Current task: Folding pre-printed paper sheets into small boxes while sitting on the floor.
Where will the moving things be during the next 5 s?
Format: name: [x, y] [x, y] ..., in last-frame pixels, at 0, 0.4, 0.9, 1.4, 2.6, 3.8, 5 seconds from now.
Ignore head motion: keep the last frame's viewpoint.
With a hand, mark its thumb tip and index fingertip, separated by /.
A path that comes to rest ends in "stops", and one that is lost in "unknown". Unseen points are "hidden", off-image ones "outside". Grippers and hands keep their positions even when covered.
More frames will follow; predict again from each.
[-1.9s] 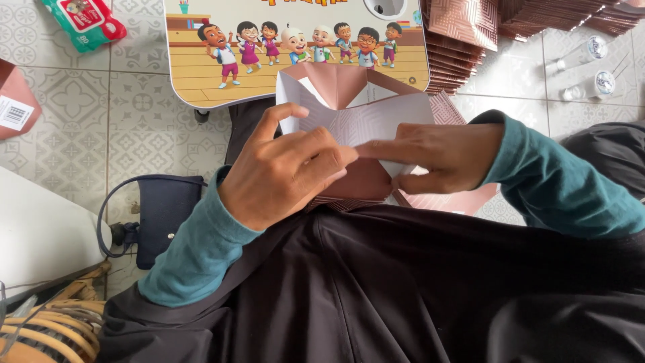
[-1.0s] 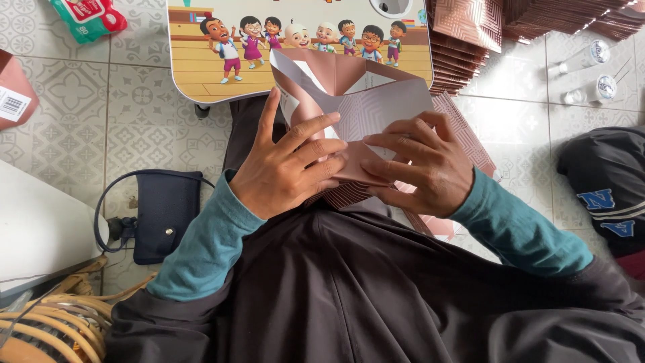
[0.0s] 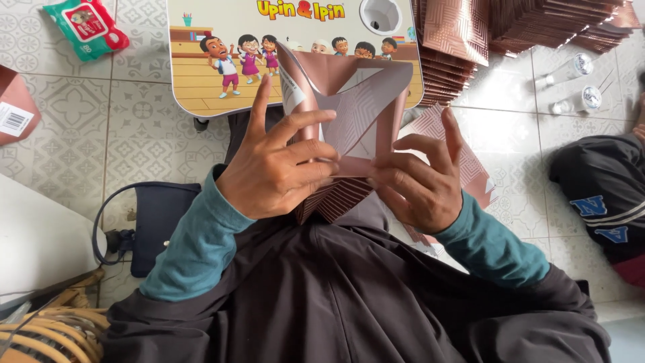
rose-gold patterned paper bag: [346, 126] [342, 119] [340, 104] [342, 101] [344, 103] [361, 181] [355, 193]
left hand: [332, 170]/[334, 168] [335, 149]/[337, 163] [372, 191]/[358, 151] [353, 164]/[356, 157] [340, 160]/[348, 153] [322, 146]/[335, 142] [320, 148]/[337, 150]
right hand: [371, 172]/[377, 173] [369, 179]/[372, 160] [375, 158]/[377, 149] [366, 165]/[373, 157] [361, 154]/[358, 154] [357, 133]/[359, 118] [331, 138]/[339, 141]

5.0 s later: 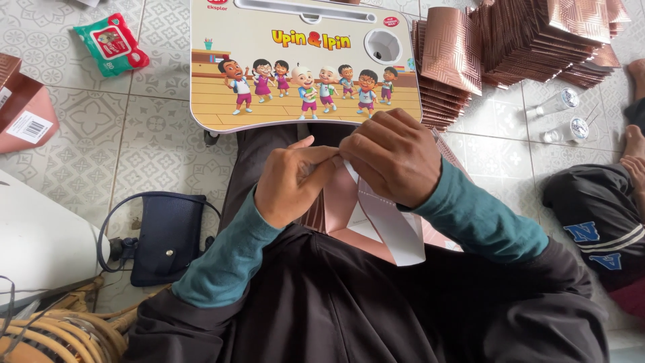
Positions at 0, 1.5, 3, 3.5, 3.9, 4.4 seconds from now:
rose-gold patterned paper bag: [363, 202] [327, 58] [317, 61] stops
left hand: [331, 159]/[346, 161] [291, 115]/[292, 78] [276, 92]/[297, 90] [276, 85]/[286, 96] [286, 95]/[288, 93] [284, 74]/[279, 87]
right hand: [343, 149]/[349, 152] [371, 121]/[394, 102] [361, 96]/[358, 92] [354, 84]/[350, 91] [355, 92]/[344, 80] [350, 90]/[365, 56]

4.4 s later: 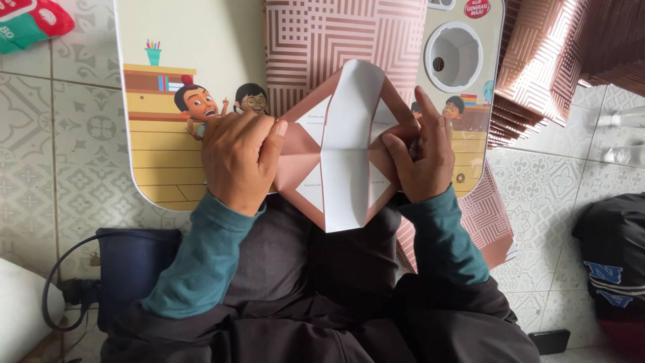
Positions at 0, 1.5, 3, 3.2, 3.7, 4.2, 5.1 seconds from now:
rose-gold patterned paper bag: [345, 86] [342, 92] [338, 85] [340, 87] [336, 91] [346, 93] [340, 98]
left hand: [284, 122]/[274, 135] [353, 198]/[318, 140] [306, 173]/[307, 143] [311, 172]/[304, 143] [322, 192]/[307, 144] [302, 178]/[326, 161] [320, 169]/[333, 158]
right hand: [385, 136]/[424, 94] [349, 183]/[343, 154] [358, 160]/[354, 134] [298, 169]/[298, 139] [393, 151]/[390, 131] [368, 226]/[378, 169] [366, 174]/[385, 164]

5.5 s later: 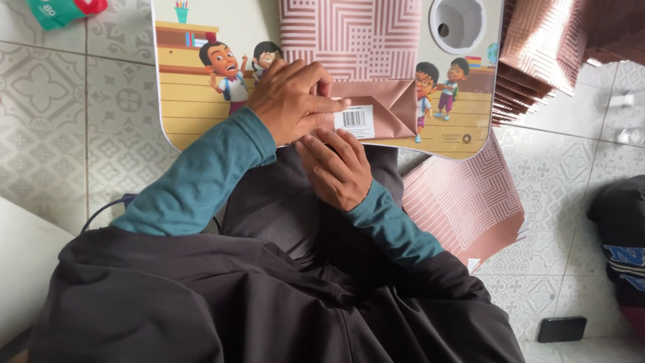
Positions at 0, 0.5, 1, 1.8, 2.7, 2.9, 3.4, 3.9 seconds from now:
rose-gold patterned paper bag: [349, 45] [343, 45] [351, 42] [359, 31] [374, 73] [429, 63] [396, 42] outside
left hand: [326, 110]/[342, 105] [320, 110]/[335, 102] [325, 101]/[341, 95] [351, 91]/[370, 75] [354, 130]/[360, 97] [317, 132]/[318, 109] [269, 106]/[272, 105] [491, 77]/[518, 15]
right hand: [310, 157]/[302, 144] [327, 150]/[317, 137] [397, 145]/[392, 132] [397, 136]/[406, 102] [403, 153]/[452, 97] [381, 135]/[396, 103] [393, 125]/[393, 125] [594, 108]/outside

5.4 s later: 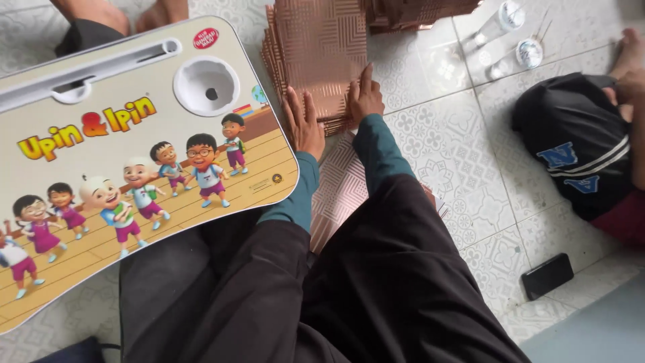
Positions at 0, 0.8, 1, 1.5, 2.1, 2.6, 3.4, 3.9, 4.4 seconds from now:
rose-gold patterned paper bag: [341, 187] [368, 183] [369, 182] [372, 181] [388, 185] [398, 158] [177, 100] [182, 127] [192, 137]
left hand: [323, 122]/[307, 92] [322, 208]/[310, 188] [322, 206]/[311, 191] [316, 193]/[316, 182] [335, 201]/[333, 200] [307, 229]/[312, 218] outside outside [52, 268]/outside
right hand: [353, 83]/[370, 64] [402, 224]/[422, 226] [403, 224]/[421, 224] [411, 233]/[421, 230] [441, 228]/[455, 223] [477, 237]/[480, 226] [222, 124]/[219, 122] [182, 161]/[189, 138] [227, 182]/[237, 144]

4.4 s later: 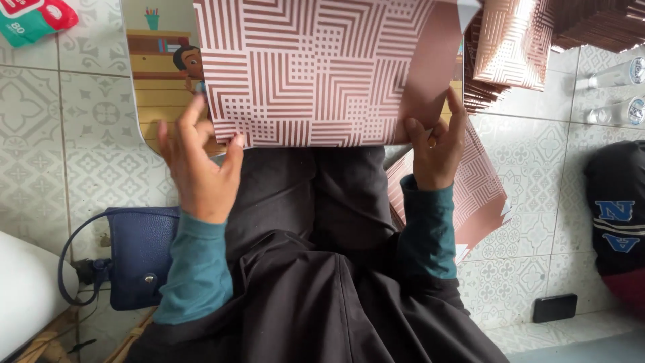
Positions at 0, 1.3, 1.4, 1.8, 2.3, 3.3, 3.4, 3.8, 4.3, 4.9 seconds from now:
rose-gold patterned paper bag: [328, 66] [320, 53] [323, 53] [324, 49] [330, 45] [306, 67] [302, 68] [305, 66] [312, 71] [314, 75]
left hand: [241, 133]/[212, 106] [302, 114]/[307, 74] [294, 113]/[303, 72] [240, 109]/[240, 68] [247, 106]/[250, 68] [338, 121]/[330, 77] [338, 121]/[329, 77] [334, 122]/[324, 87] [339, 120]/[328, 78] [341, 129]/[334, 90]
right hand: [411, 120]/[452, 87] [312, 135]/[314, 115] [328, 130]/[329, 111] [404, 127]/[406, 114] [336, 127]/[335, 118] [304, 16]/outside [298, 7]/outside outside [384, 1]/outside outside

